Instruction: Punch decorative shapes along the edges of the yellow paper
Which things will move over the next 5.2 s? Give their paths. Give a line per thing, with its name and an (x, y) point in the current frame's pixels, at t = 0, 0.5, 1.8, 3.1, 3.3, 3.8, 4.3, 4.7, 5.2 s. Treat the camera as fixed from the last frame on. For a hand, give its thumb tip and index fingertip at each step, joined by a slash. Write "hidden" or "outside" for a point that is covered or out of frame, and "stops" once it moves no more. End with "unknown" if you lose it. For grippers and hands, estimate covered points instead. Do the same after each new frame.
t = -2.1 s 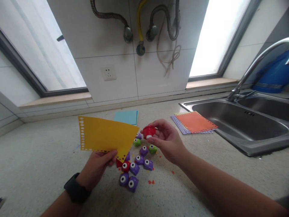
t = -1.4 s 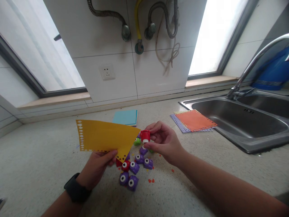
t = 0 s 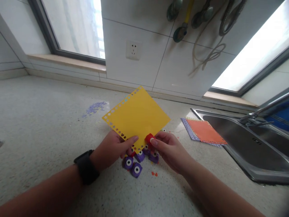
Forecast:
red craft punch: (150, 140) (145, 145) stops
left hand: (138, 140)/(134, 146) (139, 140)/(138, 145) (139, 139)/(139, 142) (135, 134)/(135, 147) stops
right hand: (149, 140)/(147, 143) (144, 143)/(144, 147) stops

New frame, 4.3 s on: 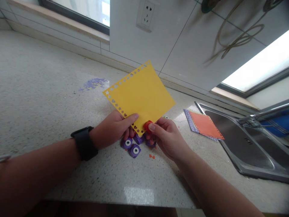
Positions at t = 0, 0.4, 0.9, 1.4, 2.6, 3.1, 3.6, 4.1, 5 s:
yellow paper sheet: (140, 97) (141, 98) (141, 95) (137, 94) (136, 91) (121, 82) (125, 85) (128, 87) (127, 88)
red craft punch: (148, 126) (150, 128) (150, 125) (163, 115) (159, 115) (159, 114) hidden hidden (163, 115)
green craft punch: hidden hidden hidden hidden (151, 117) (151, 117) (151, 117) (155, 119) (183, 105)
left hand: (139, 115)/(136, 129) (140, 117)/(135, 131) (139, 116)/(136, 129) (135, 114)/(134, 124) (134, 108)/(132, 121) (127, 100)/(126, 103) (129, 103)/(128, 110) (132, 106)/(129, 116) (132, 107)/(128, 119)
right hand: (147, 124)/(146, 128) (148, 126)/(148, 129) (149, 123)/(148, 126) (166, 112)/(162, 111) (164, 114)/(158, 116) (160, 116)/(156, 110) (151, 120)/(149, 116) (151, 120)/(152, 117) (179, 102)/(174, 106)

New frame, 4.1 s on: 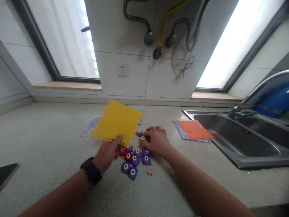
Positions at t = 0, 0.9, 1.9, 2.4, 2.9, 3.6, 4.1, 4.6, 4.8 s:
yellow paper sheet: (117, 122) (117, 123) (115, 134) (115, 134) (118, 132) (123, 127) stops
green craft punch: (143, 140) (152, 127) (169, 127) (166, 130) (157, 132) (140, 142) (136, 144) stops
left hand: (123, 135)/(123, 143) (123, 136)/(122, 146) (126, 142)/(122, 159) (126, 142)/(122, 158) (127, 142)/(123, 158) (129, 145)/(125, 156) (130, 145)/(126, 154) stops
right hand: (143, 141)/(144, 138) (154, 123)/(154, 125) (158, 137)/(167, 126) (156, 139)/(162, 128) (151, 138)/(152, 130) (139, 145)/(137, 143) (137, 143)/(139, 147) stops

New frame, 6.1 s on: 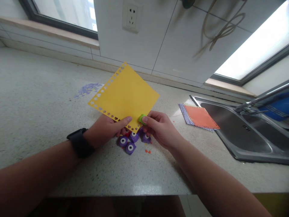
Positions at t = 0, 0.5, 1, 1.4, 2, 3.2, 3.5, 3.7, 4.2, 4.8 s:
yellow paper sheet: (125, 96) (124, 95) (123, 94) (122, 94) (121, 93) (123, 94) (123, 94) (123, 93) (123, 92) (105, 81)
green craft punch: (142, 119) (142, 119) (142, 119) (142, 119) (157, 111) (145, 121) stops
left hand: (132, 119)/(126, 127) (131, 119)/(126, 128) (131, 120)/(126, 127) (131, 119)/(126, 127) (129, 116)/(123, 127) (127, 114)/(122, 125) (127, 114)/(122, 126) (127, 114)/(121, 127) (127, 114)/(122, 127) (116, 101)/(114, 110)
right hand: (141, 118)/(143, 123) (141, 118)/(142, 123) (140, 118)/(142, 123) (141, 118)/(142, 122) (154, 109)/(154, 111) (149, 119)/(146, 119) (153, 114)/(150, 115) (156, 112)/(153, 112) (155, 114)/(151, 114) (150, 114)/(147, 106)

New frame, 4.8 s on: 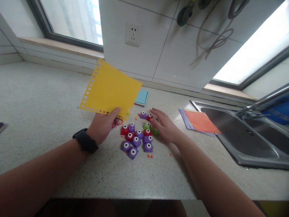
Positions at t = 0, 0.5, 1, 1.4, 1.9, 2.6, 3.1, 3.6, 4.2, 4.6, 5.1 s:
yellow paper sheet: (111, 91) (114, 93) (153, 136) (156, 141) (154, 138) (124, 98) (122, 104) (122, 107) (122, 109) (125, 108) (127, 105)
purple craft punch: (143, 115) (143, 115) (143, 118) (157, 109) (155, 110) (164, 103) (190, 101) (214, 100) (201, 102) (192, 104) (164, 113)
left hand: (120, 108)/(118, 117) (122, 110)/(120, 120) (134, 135)/(137, 128) (133, 133)/(137, 129) (133, 133)/(136, 129) (126, 114)/(119, 130) (127, 117)/(118, 132) (129, 119)/(121, 132) (129, 121)/(124, 131) (130, 121)/(123, 132) (130, 122)/(131, 123)
right hand: (151, 119)/(148, 112) (142, 123)/(138, 115) (147, 119)/(147, 117) (161, 106)/(163, 106) (161, 107)/(161, 107) (163, 109)/(167, 102) (163, 116)/(172, 105) (160, 119)/(168, 109) (158, 117)/(159, 110) (159, 114)/(159, 110) (149, 118)/(144, 120)

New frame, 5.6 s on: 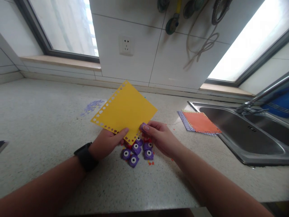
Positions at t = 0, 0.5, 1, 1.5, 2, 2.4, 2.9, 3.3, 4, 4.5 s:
purple craft punch: (144, 128) (142, 129) (142, 130) (141, 130) (141, 130) (141, 130) (142, 130) (153, 120) (151, 124) (150, 126)
left hand: (129, 130)/(128, 133) (129, 131)/(126, 135) (129, 131)/(125, 137) (129, 131)/(126, 136) (130, 130)/(126, 137) (130, 132)/(125, 138) stops
right hand: (142, 127)/(141, 131) (140, 127)/(139, 131) (139, 127)/(140, 132) (139, 127)/(140, 133) (139, 127)/(140, 133) (139, 128)/(141, 133) (140, 129)/(141, 133) (153, 117)/(151, 121) (151, 121)/(149, 126) (149, 122)/(147, 124)

